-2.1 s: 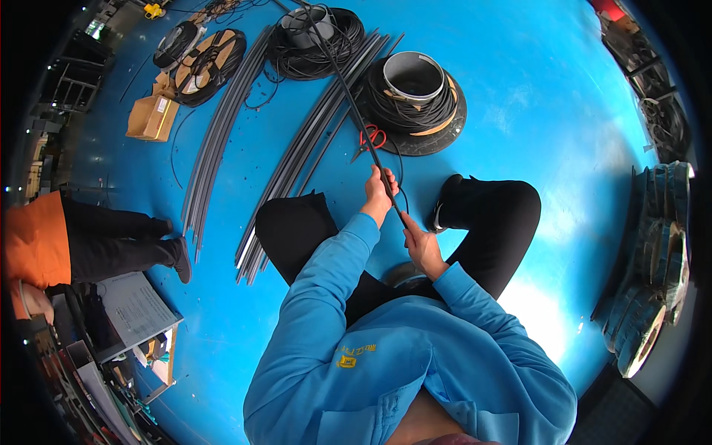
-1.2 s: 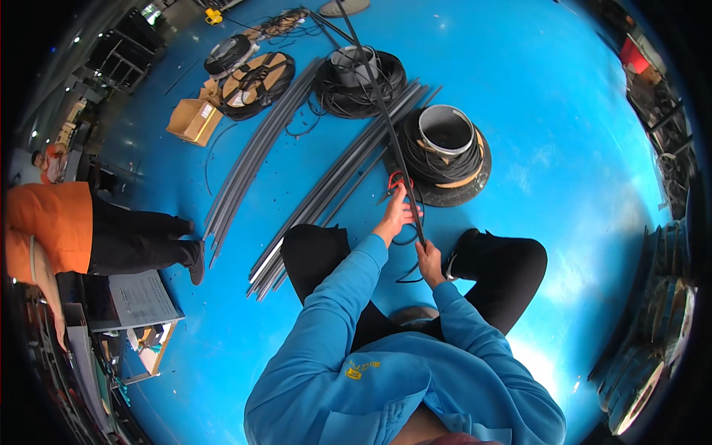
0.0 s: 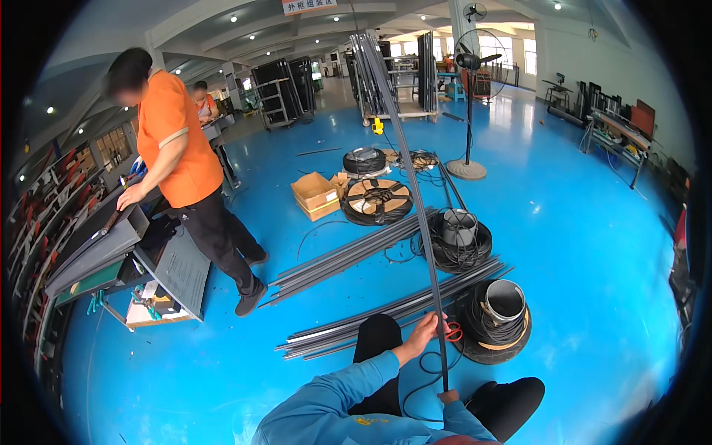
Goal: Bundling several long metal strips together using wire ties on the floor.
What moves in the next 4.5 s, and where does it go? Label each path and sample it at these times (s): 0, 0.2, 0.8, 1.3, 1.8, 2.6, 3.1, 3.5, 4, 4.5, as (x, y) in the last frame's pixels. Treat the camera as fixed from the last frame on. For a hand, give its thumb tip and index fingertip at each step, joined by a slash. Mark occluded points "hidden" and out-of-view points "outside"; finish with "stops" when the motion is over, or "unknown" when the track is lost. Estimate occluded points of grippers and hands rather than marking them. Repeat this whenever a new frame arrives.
long dark gray metal strip: (418, 206) (418, 206) (394, 206) (388, 223) (442, 235) (459, 275) (463, 267) stops
red-handled scissors: (451, 332) (451, 332) (451, 332) (451, 332) (451, 332) (451, 332) (445, 336) (444, 353) (460, 366) (446, 377)
black rubber cord: (418, 385) (418, 386) (421, 384) (417, 388) (436, 384) (451, 350) (439, 343) (438, 343) (443, 370) (441, 364)
left hand: (434, 315)/(445, 318) (432, 313)/(444, 323) (421, 308)/(429, 328) (410, 294)/(421, 315) (429, 306)/(434, 314) (434, 355)/(436, 360) (447, 367)/(450, 370) (449, 363)/(452, 369) (462, 350)/(464, 356) (456, 333)/(457, 341)
right hand: (435, 396)/(444, 397) (436, 395)/(445, 397) (434, 397)/(443, 398) (436, 396)/(441, 399) (437, 357)/(439, 365) (451, 357)/(450, 357) (434, 340)/(431, 331) (447, 357)/(447, 348) (456, 355)/(460, 352) (447, 370)/(450, 366)

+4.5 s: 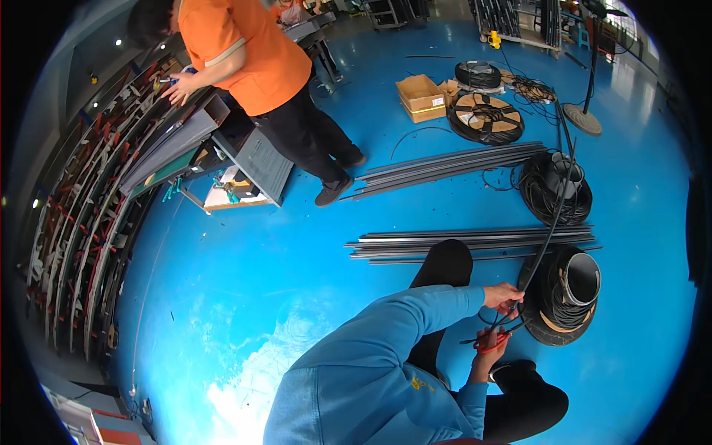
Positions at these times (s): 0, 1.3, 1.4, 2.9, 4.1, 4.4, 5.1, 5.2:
long dark gray metal strip: (556, 217) (559, 249) (560, 249) (577, 270) hidden hidden (576, 273) (576, 274)
red-handled scissors: (493, 337) (505, 336) (505, 336) (506, 345) stops
black rubber cord: (495, 320) (497, 322) (497, 323) (515, 348) hidden hidden (513, 346) (513, 346)
left hand: (523, 293)/(520, 302) (509, 289)/(512, 294) (510, 290)/(512, 295) (537, 327)/(533, 328) unknown
right hand: (498, 330)/(502, 325) (499, 329)/(507, 327) (500, 330)/(508, 328) (506, 339)/(497, 343) stops

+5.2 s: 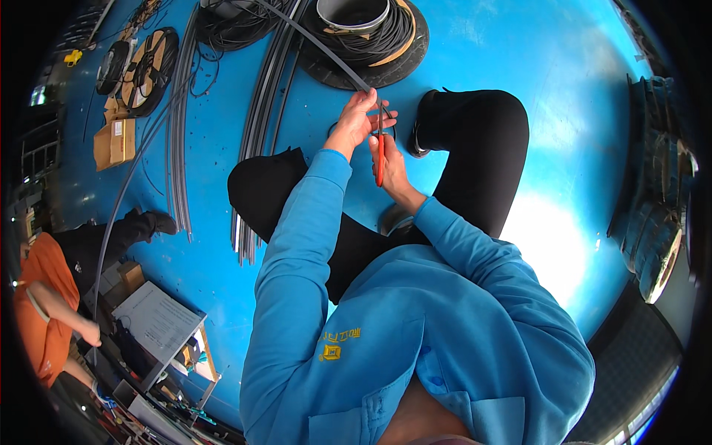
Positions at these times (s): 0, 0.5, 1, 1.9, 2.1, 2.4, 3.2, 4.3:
long dark gray metal strip: (306, 33) (303, 36) (273, 27) outside outside outside (441, 34) (441, 34)
red-handled scissors: (380, 145) (379, 148) (387, 127) (360, 82) (398, 76) (413, 91) (384, 104) (382, 109)
black rubber cord: (393, 125) (390, 129) (375, 151) (361, 143) (353, 134) (340, 116) (312, 106) (231, 103)
left hand: (374, 90)/(376, 94) (369, 95)/(371, 99) (352, 103)/(356, 107) (351, 135)/(355, 138) (318, 117)/(322, 118) (291, 110)/(295, 111) (304, 125)/(304, 129) (247, 103)/(259, 109)
right hand: (373, 140)/(374, 145) (368, 144)/(372, 153) (377, 125)/(387, 115) (359, 84)/(364, 71) (394, 77)/(402, 68) (415, 91)/(424, 88) (388, 110)/(394, 110) (253, 108)/(255, 109)

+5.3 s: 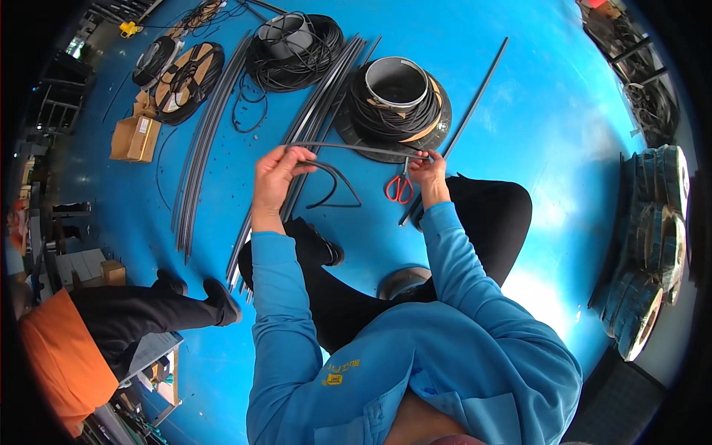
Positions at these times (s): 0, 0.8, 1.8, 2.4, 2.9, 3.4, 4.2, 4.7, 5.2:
black rubber cord: (332, 172) (307, 177) (243, 217) (284, 203) (236, 189) (287, 169) (270, 199) (297, 204) (115, 367)
left hand: (297, 153)/(307, 157) (275, 141)/(291, 150) (172, 285)/(192, 276) (210, 187)/(222, 189) (164, 190)/(176, 188) (205, 187)/(217, 191) (219, 182)/(232, 184) (212, 195)/(223, 197) (102, 428)/(93, 423)
right hand: (427, 151)/(427, 152) (345, 117)/(335, 119) (316, 143)/(311, 116) (354, 248)/(361, 246) (386, 236)/(392, 240) (527, 45)/(522, 53) (565, 111)/(532, 53) (300, 272)/(291, 265) (288, 204)/(270, 175)

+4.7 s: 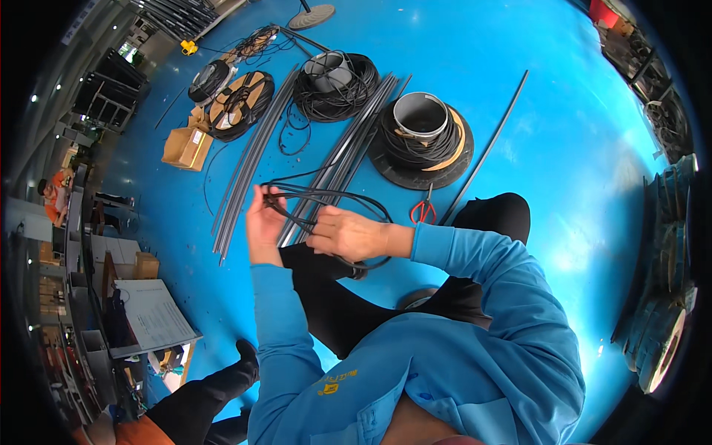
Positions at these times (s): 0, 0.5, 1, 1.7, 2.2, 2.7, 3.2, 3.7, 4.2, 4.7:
black rubber cord: (325, 200) (142, 279) (150, 347) (234, 204) (396, 207) (331, 156) (383, 236) (389, 227) stops
left hand: (257, 186)/(267, 190) (99, 330)/(92, 322) (60, 328)/(53, 319) (172, 193)/(179, 184) (349, 186)/(354, 184) (364, 167)/(367, 174) (375, 176)/(378, 172) (318, 183)/(321, 184) (302, 189)/(312, 198) (303, 190)/(305, 180)
right hand: (319, 253)/(313, 245) (318, 202)/(306, 175) (334, 201)/(330, 185) (555, 157)/(559, 161) (521, 63)/(522, 71) (455, 78)/(456, 75) (388, 188)/(377, 176) (387, 175)/(384, 181) (389, 166)/(385, 171) (393, 162)/(387, 165)

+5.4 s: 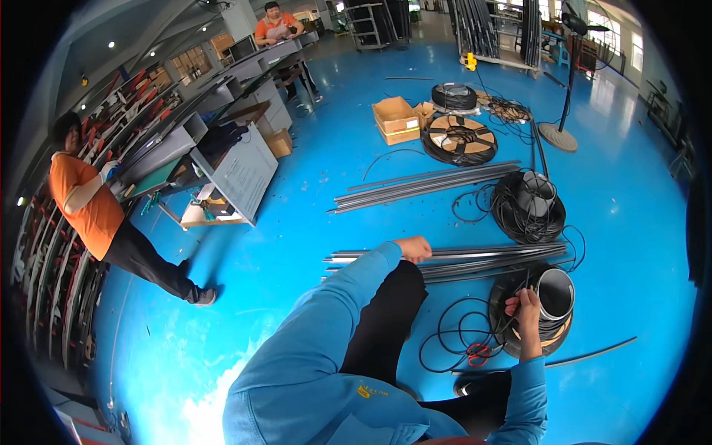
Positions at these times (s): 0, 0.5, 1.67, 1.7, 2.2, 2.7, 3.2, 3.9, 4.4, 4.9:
black rubber cord: (462, 334) (476, 306) (498, 280) (498, 279) (488, 289) (470, 330) (453, 342) (458, 338) (452, 342) (466, 338)
long dark gray metal strip: hidden hidden (460, 283) (460, 283) (450, 270) (427, 215) (513, 172) (526, 242) (509, 257) (505, 259)
left hand: (430, 254)/(428, 256) (389, 273)/(387, 275) (410, 289)/(412, 285) (410, 290)/(413, 285) (408, 279)/(402, 281) (390, 230)/(383, 238) (529, 139)/(535, 150) (482, 302)/(481, 310) (469, 324)/(468, 334) (467, 314)/(473, 320)
right hand: (525, 289)/(518, 292) (548, 292)/(541, 291) (517, 300)/(514, 304) (517, 301)/(514, 305) (502, 303)/(499, 304) (526, 292)/(520, 301) (509, 296)/(504, 285) (487, 322)/(485, 326) (484, 317)/(478, 320) (468, 348)/(464, 344)

